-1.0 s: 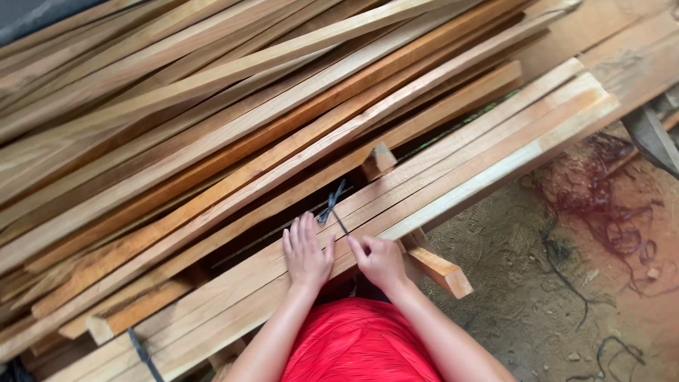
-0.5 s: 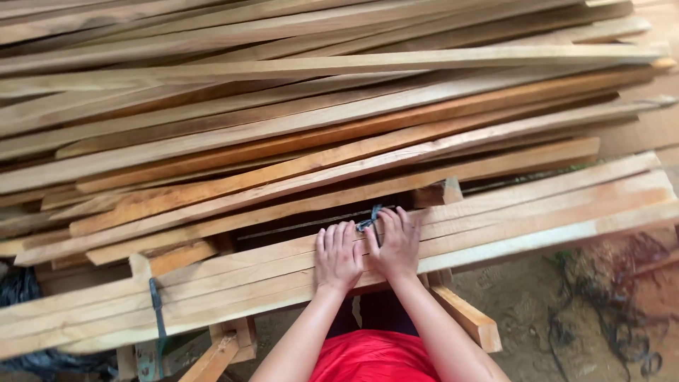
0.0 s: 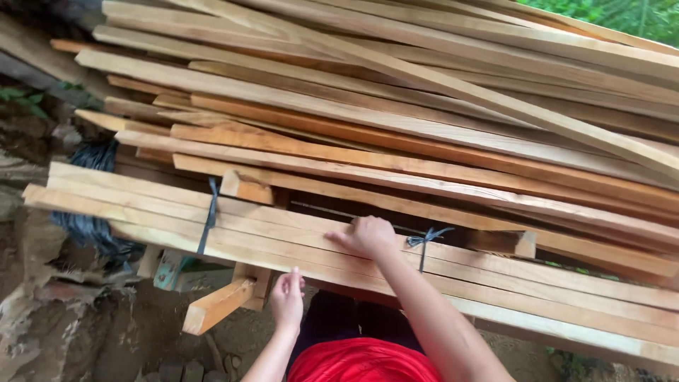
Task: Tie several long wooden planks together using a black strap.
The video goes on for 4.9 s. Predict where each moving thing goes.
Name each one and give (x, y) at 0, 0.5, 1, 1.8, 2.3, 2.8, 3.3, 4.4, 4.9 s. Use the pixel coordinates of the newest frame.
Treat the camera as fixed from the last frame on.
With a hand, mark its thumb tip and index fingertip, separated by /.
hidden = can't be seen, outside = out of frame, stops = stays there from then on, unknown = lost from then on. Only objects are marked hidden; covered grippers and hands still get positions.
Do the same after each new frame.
bundle of long wooden planks tied with black straps: (355, 257) (342, 261) (345, 262) (295, 259) (286, 267) (262, 267) (249, 264) (342, 263) (346, 265)
left hand: (300, 271)/(304, 272) (282, 261)/(291, 261) (234, 312)/(245, 308) (165, 240)/(190, 243) (179, 243)/(201, 241) (161, 229)/(174, 249) (142, 224)/(165, 227) (313, 312)/(311, 261) (343, 293)/(354, 237)
right hand: (326, 233)/(356, 231) (325, 236)/(342, 228) (221, 246)/(219, 214) (165, 216)/(214, 213) (164, 217)/(206, 218) (151, 213)/(190, 190) (138, 212)/(182, 207) (335, 286)/(354, 241) (354, 297)/(373, 237)

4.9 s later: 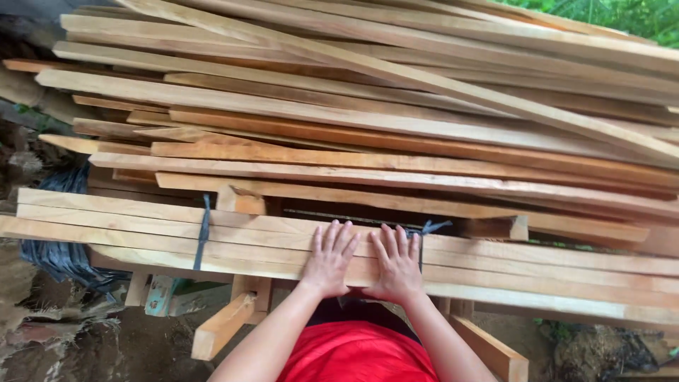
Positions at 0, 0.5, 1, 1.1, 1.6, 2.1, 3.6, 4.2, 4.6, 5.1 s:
bundle of long wooden planks tied with black straps: (353, 258) (361, 252) (346, 262) (347, 260) (356, 262) (360, 254) (358, 254) (359, 259) (362, 281) (360, 284)
left hand: (350, 287)/(358, 230) (372, 275)/(366, 222) (447, 257)/(428, 236) (449, 258)/(428, 233) (446, 242)/(426, 229) (431, 257)/(423, 224) (363, 280)/(370, 258) (356, 296)/(364, 272) (344, 293)/(341, 245) (327, 279)/(335, 247)
right hand: (363, 290)/(377, 228) (380, 279)/(393, 252) (430, 280)/(420, 283) (433, 276)/(424, 281) (433, 268)/(423, 288) (417, 274)/(409, 279) (352, 245)/(375, 235) (347, 271)/(381, 232) (356, 294)/(385, 255) (364, 298)/(392, 266)

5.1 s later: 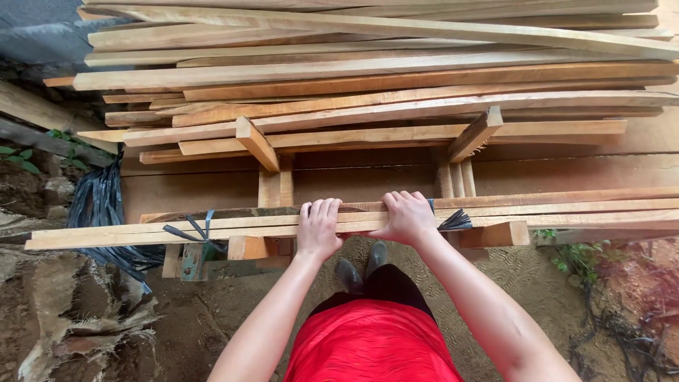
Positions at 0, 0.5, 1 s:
left hand: (334, 233)/(335, 200) (369, 196)/(354, 193) (460, 206)/(442, 219)
right hand: (368, 236)/(389, 204) (427, 237)/(417, 240) (448, 229)/(432, 228)

